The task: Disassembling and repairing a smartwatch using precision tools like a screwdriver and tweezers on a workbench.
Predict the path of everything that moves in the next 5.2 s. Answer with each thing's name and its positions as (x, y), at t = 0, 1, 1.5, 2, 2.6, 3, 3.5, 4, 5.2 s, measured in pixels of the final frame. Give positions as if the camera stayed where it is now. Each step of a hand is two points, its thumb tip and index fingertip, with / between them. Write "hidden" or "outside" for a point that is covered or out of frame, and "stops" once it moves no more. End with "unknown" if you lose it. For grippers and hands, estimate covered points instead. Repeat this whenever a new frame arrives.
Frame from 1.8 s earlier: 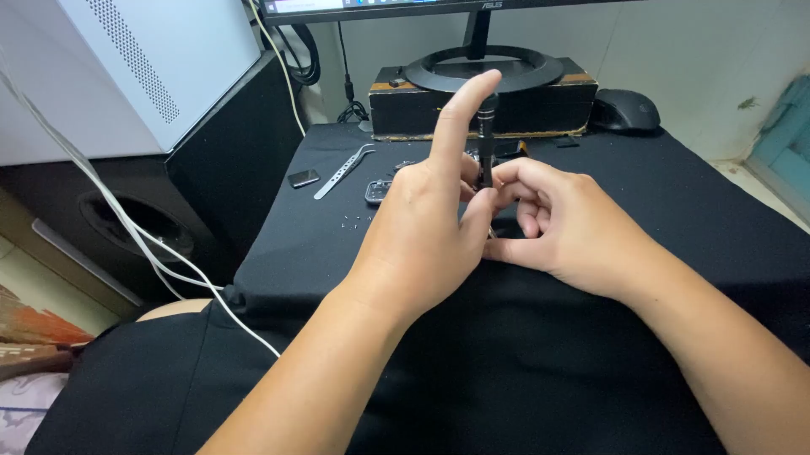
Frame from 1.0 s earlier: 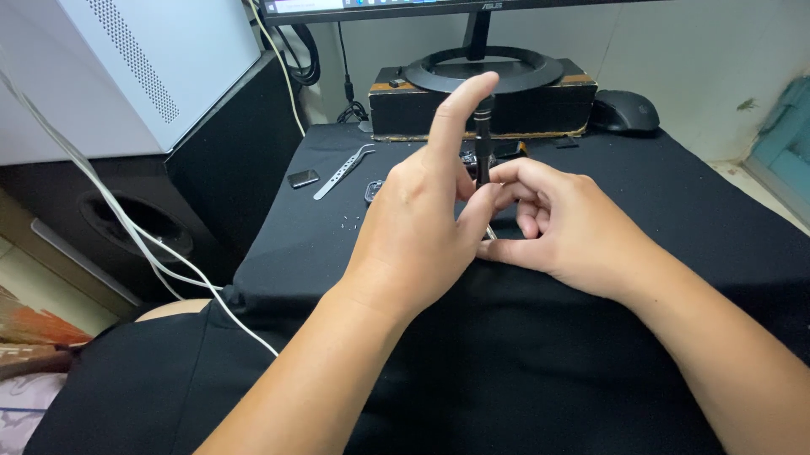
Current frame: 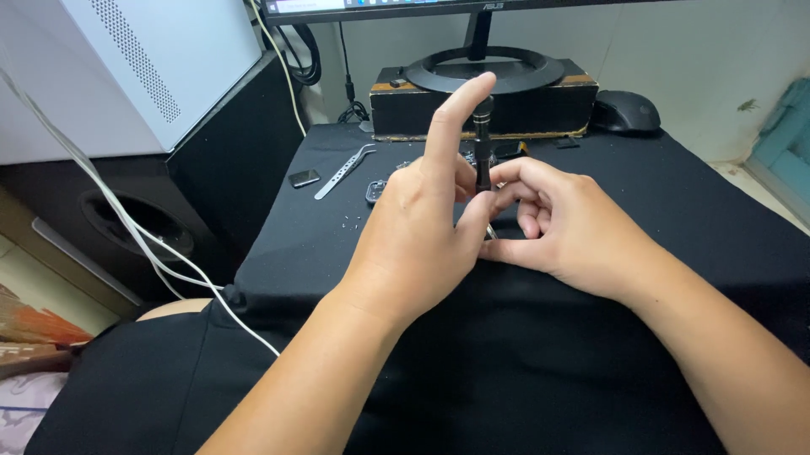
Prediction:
black precision screwdriver: (482, 154) (381, 150) (471, 178) (477, 186) (481, 195) (332, 192) (358, 200) (400, 104) (412, 131)
pale gold smartwatch case: (489, 234) (470, 236) hidden hidden (491, 237) (471, 235) (470, 236) (487, 229) (552, 180)
left hand: (473, 206)/(486, 80) (407, 182)/(346, 87) (483, 229)/(485, 158) (471, 227)/(497, 154) (479, 232)/(498, 158) (364, 224)/(359, 166) (379, 230)/(381, 175) (420, 110)/(449, 151) (425, 135)/(457, 174)
right hand: (478, 251)/(480, 189) (478, 253)/(475, 191) (477, 249)/(480, 194) (479, 255)/(488, 208) (478, 252)/(474, 193) (478, 250)/(474, 191) (479, 251)/(475, 193) (484, 244)/(478, 197) (558, 182)/(578, 154)

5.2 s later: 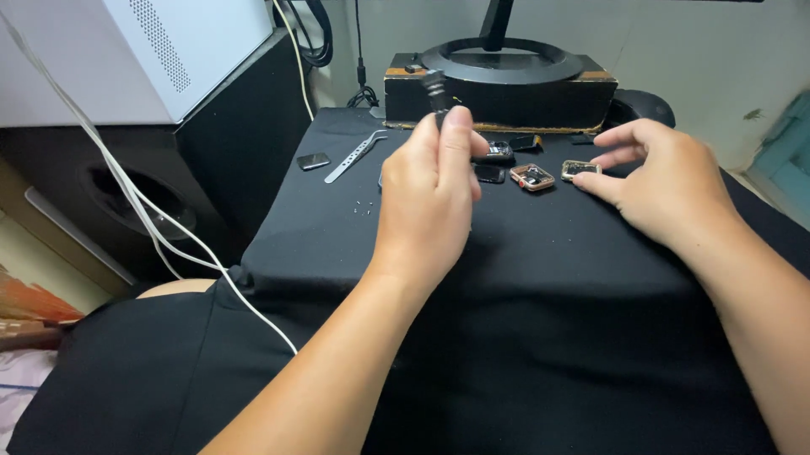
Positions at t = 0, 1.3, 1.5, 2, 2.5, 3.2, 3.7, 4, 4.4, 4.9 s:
black precision screwdriver: (442, 111) (489, 128) (488, 128) (488, 126) (483, 120) (477, 124) (320, 105) (292, 129) (288, 138) (301, 142)
dark gray smartwatch case: hidden (393, 178) (390, 176) (394, 173) (508, 202) (496, 209) (488, 214) stops
left hand: (457, 115)/(483, 159) (507, 134)/(504, 201) (504, 133)/(502, 200) (503, 132)/(498, 196) (500, 127)/(500, 191) (501, 129)/(509, 183) (338, 102)/(355, 109) (312, 126)/(299, 114) (308, 142)/(309, 132) (320, 147)/(319, 137)
right hand: (577, 176)/(598, 149) (427, 163)/(400, 171) (399, 188)/(398, 176) (399, 186)/(401, 168) (495, 217)/(506, 202) (490, 240)/(494, 238) (496, 234)/(488, 230) (499, 236)/(492, 229) (498, 233)/(489, 228) (499, 229)/(485, 202)

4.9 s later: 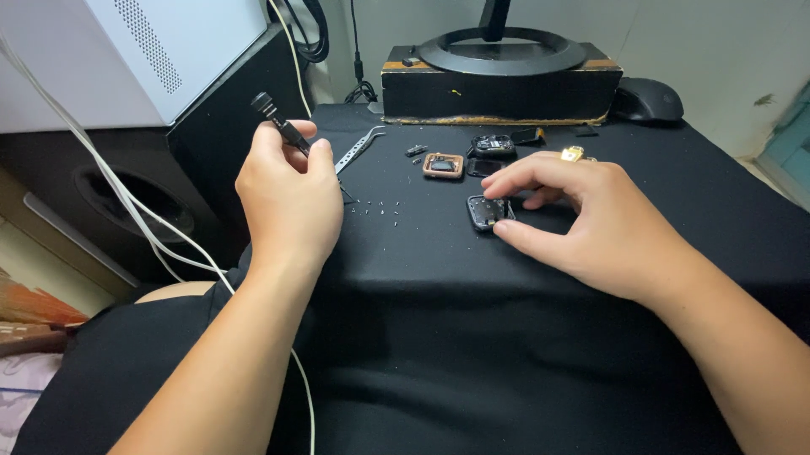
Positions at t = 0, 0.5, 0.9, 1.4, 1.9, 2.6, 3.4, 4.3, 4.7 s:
black precision screwdriver: (296, 140) (295, 139) (297, 139) (321, 112) (440, 130) (446, 134) (448, 135) (440, 136) (421, 116)
left hand: (316, 145)/(315, 135) (315, 145)/(316, 134) (318, 147)/(317, 135) (353, 112)/(342, 88) (465, 134)/(454, 103) (474, 142)/(463, 109) (475, 144)/(467, 107) (467, 142)/(454, 110) (446, 121)/(430, 85)
right hand: (501, 227)/(486, 199) (513, 189)/(497, 178) (518, 185)/(499, 179) (517, 189)/(505, 177) (510, 201)/(504, 183) (510, 203)/(508, 192) (513, 201)/(512, 202) (496, 235)/(495, 168) (496, 235)/(486, 199)

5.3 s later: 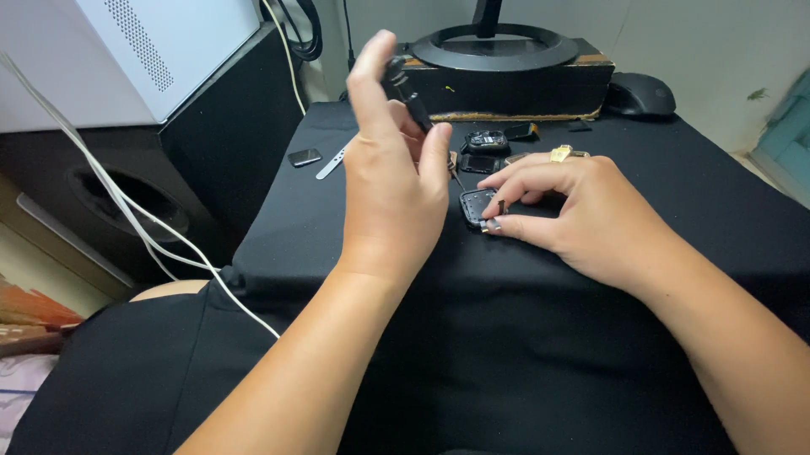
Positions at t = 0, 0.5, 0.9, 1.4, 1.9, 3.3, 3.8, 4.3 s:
black precision screwdriver: (419, 114) (438, 122) (443, 122) (457, 119) (458, 121) (467, 125) stops
left hand: (436, 132)/(381, 40) (451, 143)/(418, 51) (457, 146)/(427, 54) (471, 140)/(457, 53) (472, 153)/(457, 53) (482, 158)/(474, 56) (475, 160)/(468, 55) (469, 160)/(472, 54)

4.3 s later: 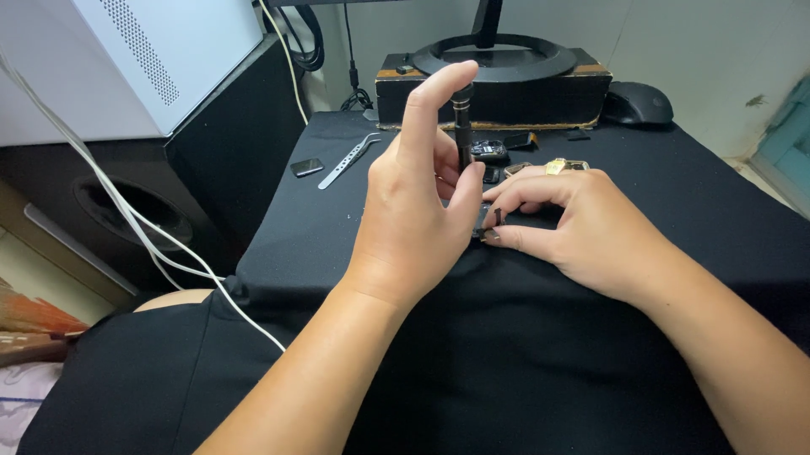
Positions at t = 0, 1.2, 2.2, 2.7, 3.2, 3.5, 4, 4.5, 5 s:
left hand: (467, 172)/(468, 72) (465, 168)/(468, 68) (467, 166)/(471, 69) (468, 166)/(467, 69) (481, 172)/(474, 70) (470, 164)/(471, 69) (484, 175)/(478, 73) (473, 172)/(477, 73) (470, 170)/(474, 71)

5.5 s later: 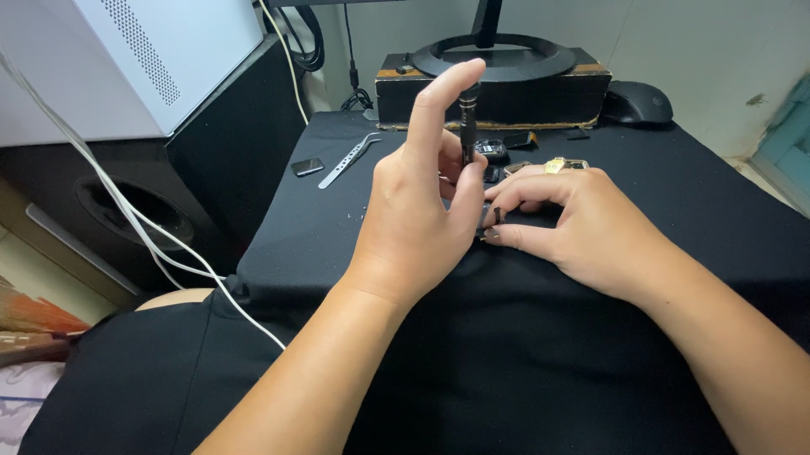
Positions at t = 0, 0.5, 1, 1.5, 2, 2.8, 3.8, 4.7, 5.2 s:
black precision screwdriver: (468, 139) (470, 140) (468, 139) (468, 140) (468, 139) (469, 140) (468, 138) (375, 114) (279, 141)
dark gray smartwatch case: (486, 219) (484, 218) (487, 219) (487, 219) (486, 218) (485, 219) (487, 218) (473, 218) (465, 218)
left hand: (470, 165)/(474, 70) (477, 175)/(478, 71) (467, 168)/(475, 69) (480, 170)/(476, 72) (478, 172)/(476, 73) (475, 172)/(476, 71) (470, 166)/(476, 67) (398, 131)/(332, 41) (299, 155)/(243, 95)

